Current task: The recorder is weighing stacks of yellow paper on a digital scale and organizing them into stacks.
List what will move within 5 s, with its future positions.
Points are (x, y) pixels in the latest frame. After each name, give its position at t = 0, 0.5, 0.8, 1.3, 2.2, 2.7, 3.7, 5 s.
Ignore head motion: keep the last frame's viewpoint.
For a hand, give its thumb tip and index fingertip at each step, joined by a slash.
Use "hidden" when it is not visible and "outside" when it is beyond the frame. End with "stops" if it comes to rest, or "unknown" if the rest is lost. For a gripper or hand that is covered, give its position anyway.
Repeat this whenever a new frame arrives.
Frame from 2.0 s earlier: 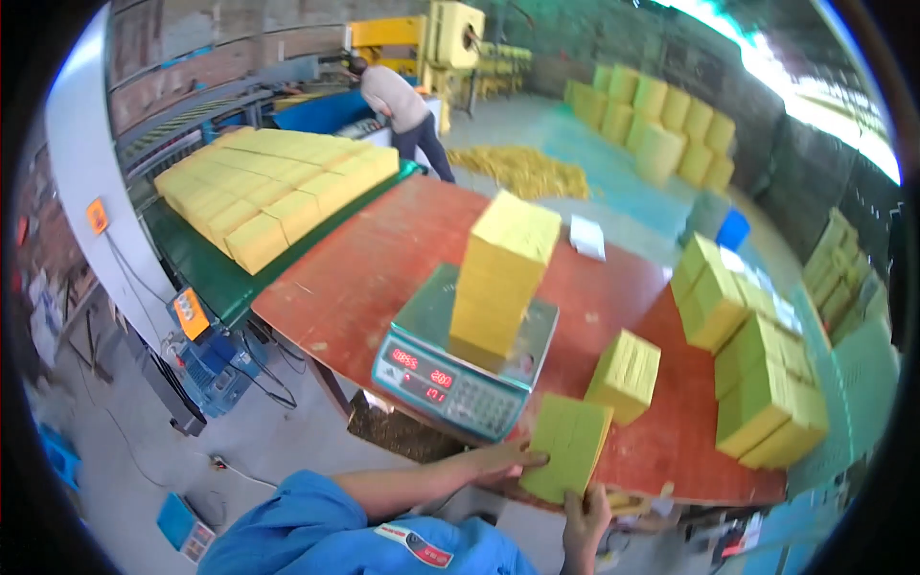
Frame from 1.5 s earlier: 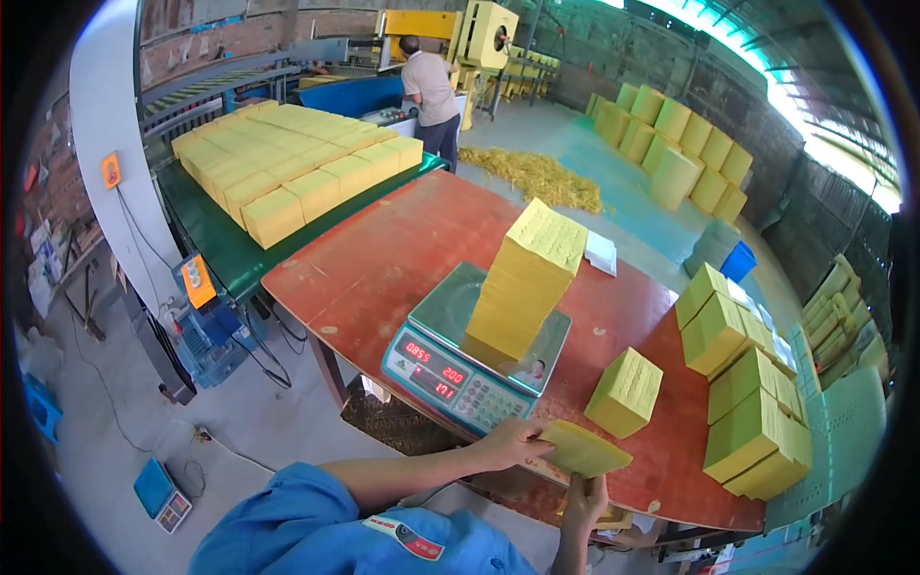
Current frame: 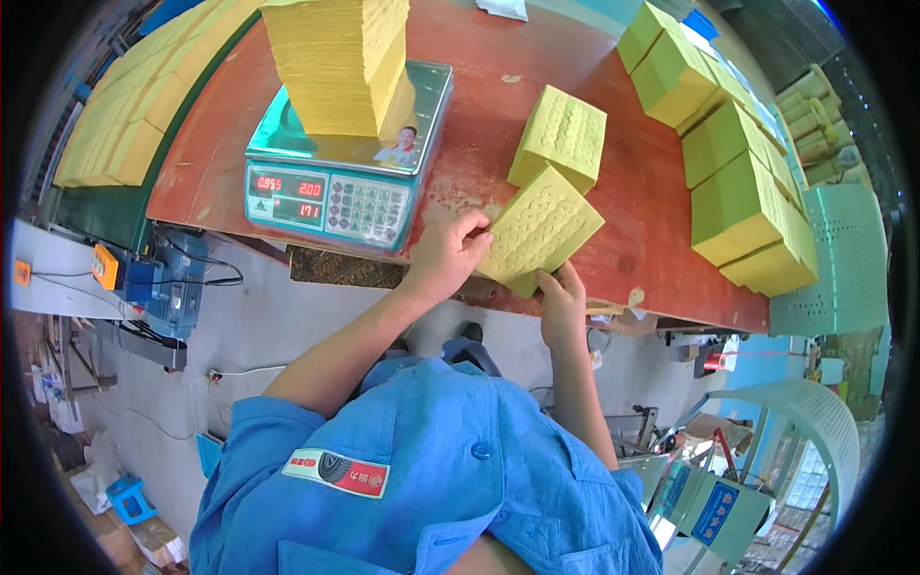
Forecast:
thin sheaf of embossed yellow paper: (538, 231) (521, 258) (489, 264) (493, 283) (583, 113) (571, 123) (567, 130) (552, 131)
left hand: (488, 239)/(487, 228) (472, 268)/(477, 249) (459, 274)/(478, 257) (445, 274)/(463, 261) (527, 115)/(536, 129) (529, 121)/(523, 127) (524, 129)/(515, 136) (518, 100)/(523, 108)
right hand: (542, 270)/(541, 248) (516, 306)/(521, 280) (488, 317)/(502, 291) (562, 309)/(596, 276) (621, 133)/(609, 132) (597, 141)/(589, 144) (591, 151)/(590, 158) (587, 154)/(588, 138)

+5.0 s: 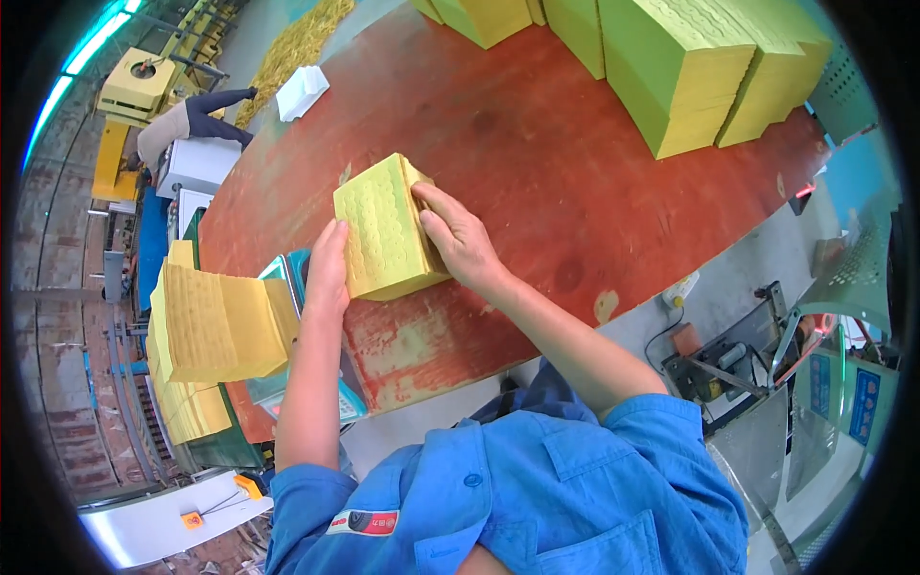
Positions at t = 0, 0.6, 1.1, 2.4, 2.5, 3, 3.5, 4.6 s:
thin sheaf of embossed yellow paper: (382, 227) (380, 226) (380, 226) (380, 226) (385, 223) (398, 221) (369, 222) (399, 217)
left hand: (343, 223)/(360, 213) (362, 267)/(329, 229) (307, 426)/(308, 405) (385, 282)/(360, 248) (395, 232)/(370, 204) (393, 201)/(372, 187) (355, 195)/(356, 199) (383, 201)/(378, 206)
right hand: (426, 216)/(422, 187) (441, 218)/(434, 200) (489, 191)/(482, 179) (464, 182)/(459, 174) (451, 187)/(446, 174) (429, 204)/(415, 186) (388, 212)/(363, 193) (397, 198)/(395, 179)

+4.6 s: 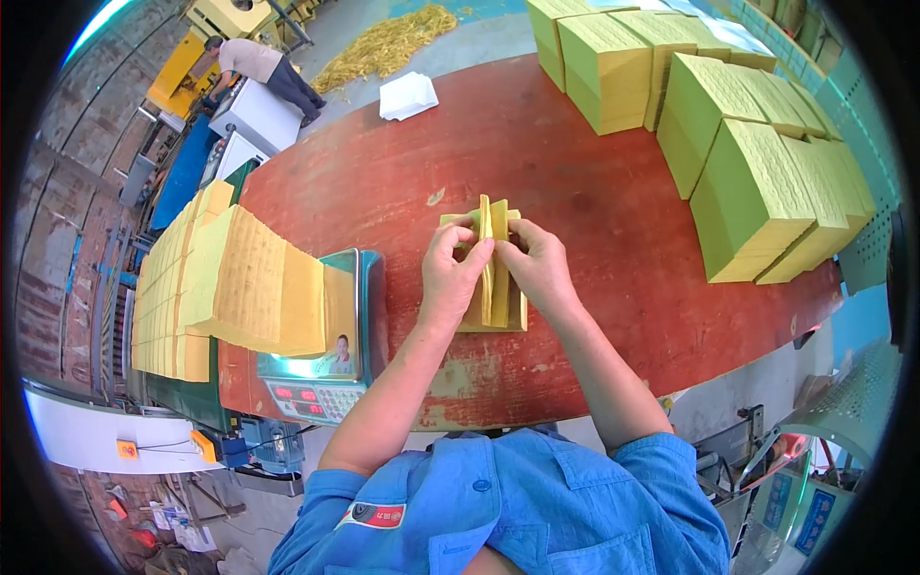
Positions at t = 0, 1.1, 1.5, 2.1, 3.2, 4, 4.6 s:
thin sheaf of embossed yellow paper: (492, 260) (412, 412) (402, 390) (415, 411) (454, 401) (427, 293) (481, 257)
left hand: (489, 242)/(480, 244) (406, 411)/(397, 395) (418, 434)/(398, 403) (369, 423)/(395, 394) (433, 396)/(434, 384) (414, 305)/(430, 302) (455, 263)/(450, 278)
right hand: (501, 244)/(500, 225) (431, 395)/(423, 377) (431, 408)/(430, 389) (479, 428)/(483, 393) (511, 407)/(507, 390) (492, 274)/(487, 265) (531, 231)/(537, 218)

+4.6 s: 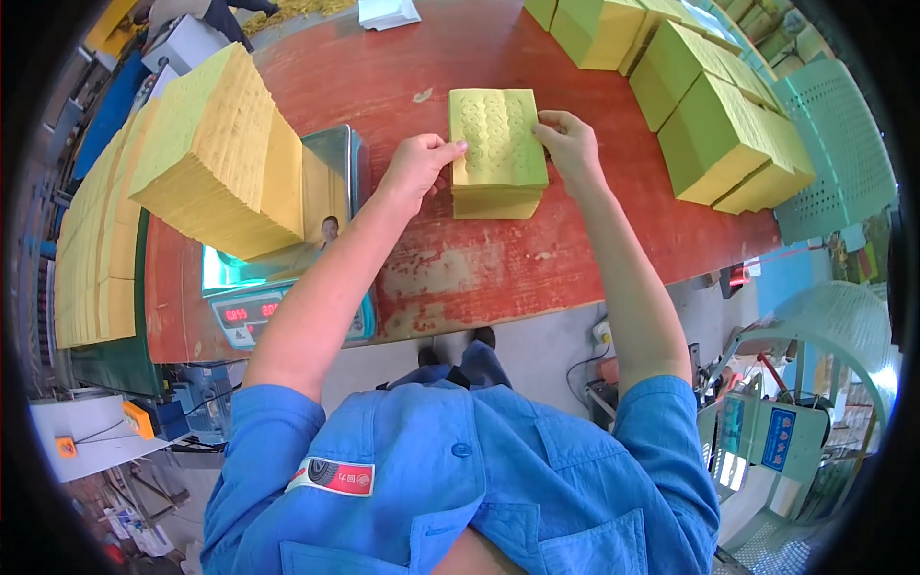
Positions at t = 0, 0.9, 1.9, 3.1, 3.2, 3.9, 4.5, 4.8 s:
left hand: (466, 145)/(456, 161) (445, 150)/(444, 164) (374, 348)/(400, 332) (426, 92)/(452, 115) (428, 95)/(452, 118) (414, 171)/(421, 166) (186, 355)/(217, 368) (166, 335)/(190, 344)
right hand: (536, 127)/(538, 119) (550, 143)/(554, 134) (588, 209)/(589, 193) (537, 119)/(533, 103) (508, 119)/(510, 103) (582, 163)/(580, 150) (568, 245)/(569, 231) (573, 241)/(576, 227)

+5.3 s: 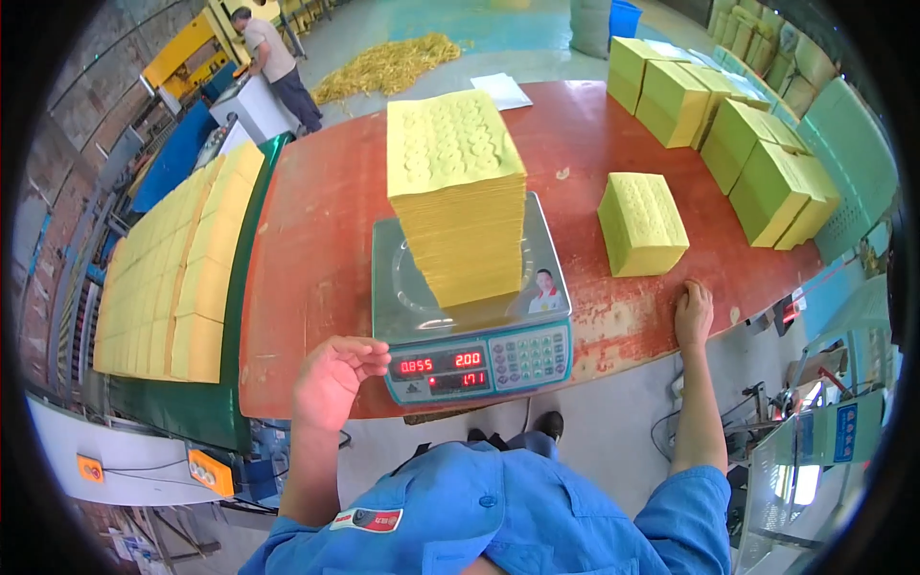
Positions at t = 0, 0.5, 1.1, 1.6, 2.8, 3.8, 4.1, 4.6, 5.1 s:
thin sheaf of embossed yellow paper: (648, 210) (648, 210) (648, 210) (648, 210) (649, 205) (637, 199) (648, 158) (648, 328) (453, 87)
left hand: (320, 350)/(360, 350) (422, 84)/(410, 61) (435, 145)/(419, 115) (449, 201)/(438, 133) (639, 247)/(642, 212) (639, 246)/(643, 212) (697, 239)/(710, 192) (636, 310)/(632, 290) (401, 56)/(418, 60)

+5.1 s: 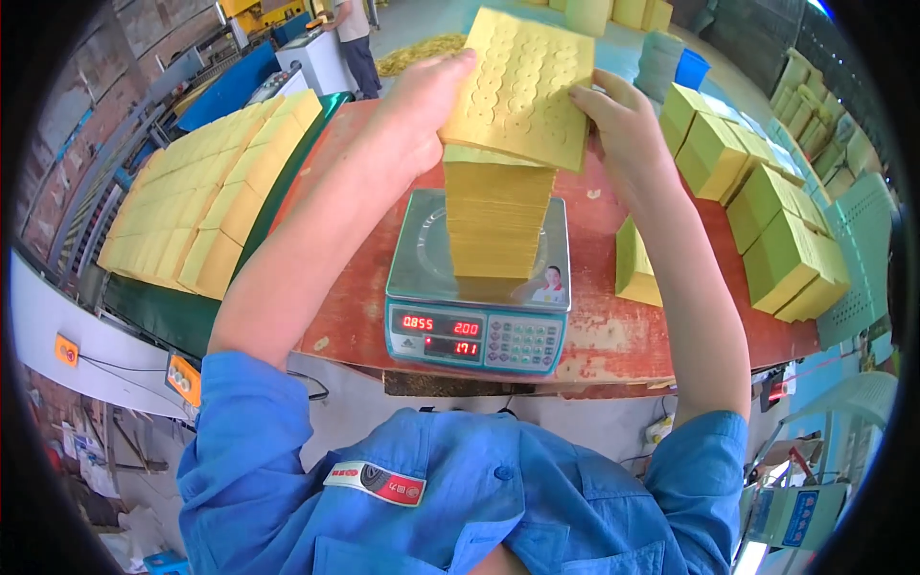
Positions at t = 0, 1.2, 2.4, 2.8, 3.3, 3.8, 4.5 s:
thin sheaf of embossed yellow paper: (520, 89) (500, 117) stops
left hand: (487, 53)/(497, 60) (468, 104)/(456, 109) (462, 106)/(458, 112) (460, 102)/(464, 109) (436, 102)/(454, 118) (443, 94)/(460, 119) (461, 105)/(452, 119)
right hand: (582, 85)/(567, 75) (539, 113)/(538, 115) (552, 122)/(549, 121) (556, 126)/(551, 123) (562, 129)/(560, 121) (562, 131)/(560, 122) (574, 141)/(570, 131)

